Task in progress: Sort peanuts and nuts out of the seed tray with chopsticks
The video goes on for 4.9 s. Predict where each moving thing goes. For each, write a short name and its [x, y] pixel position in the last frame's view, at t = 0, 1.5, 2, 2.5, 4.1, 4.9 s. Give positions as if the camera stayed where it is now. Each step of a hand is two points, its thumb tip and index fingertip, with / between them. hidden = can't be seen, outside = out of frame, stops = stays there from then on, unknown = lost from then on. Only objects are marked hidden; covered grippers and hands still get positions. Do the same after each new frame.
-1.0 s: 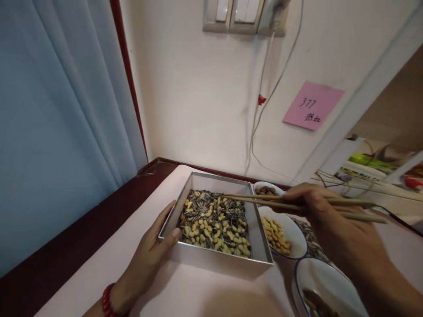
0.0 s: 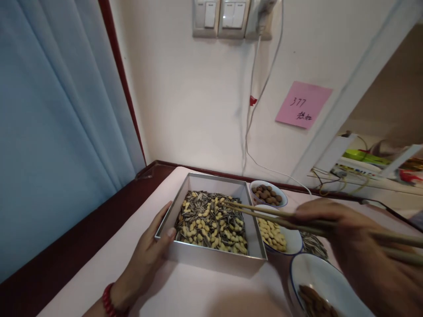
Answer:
pair of wooden chopsticks: [324, 227] hidden hidden [318, 261] [322, 217] [305, 221]
left hand: [173, 223]/[171, 202] [151, 278]/[158, 239] unknown

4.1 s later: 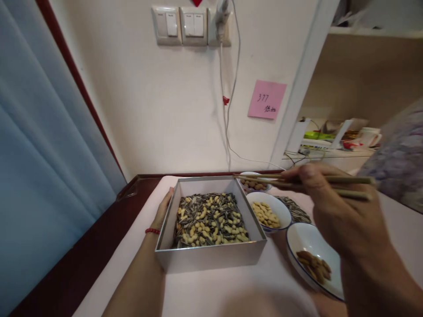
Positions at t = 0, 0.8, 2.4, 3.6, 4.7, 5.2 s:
pair of wooden chopsticks: [304, 183] [293, 191] [367, 184] [257, 200] [278, 196] [259, 199]
right hand: [299, 168]/[285, 179] [291, 175]/[277, 190] [355, 165]/[335, 178] [252, 186]/[254, 203] [268, 183]/[265, 199] [250, 187]/[253, 203]

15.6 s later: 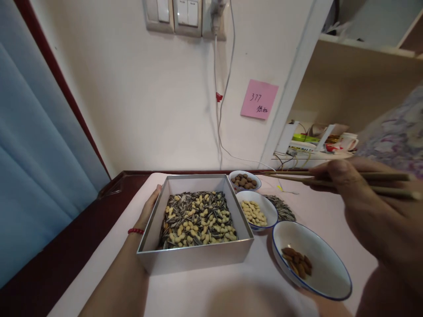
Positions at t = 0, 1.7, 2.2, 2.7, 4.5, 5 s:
pair of wooden chopsticks: [330, 180] [281, 194] [300, 186] [221, 214] [217, 215] [214, 217]
right hand: [329, 165]/[313, 172] [275, 183]/[261, 191] [295, 175]/[276, 179] [216, 201]/[219, 219] [213, 206]/[217, 224] [211, 207]/[218, 227]

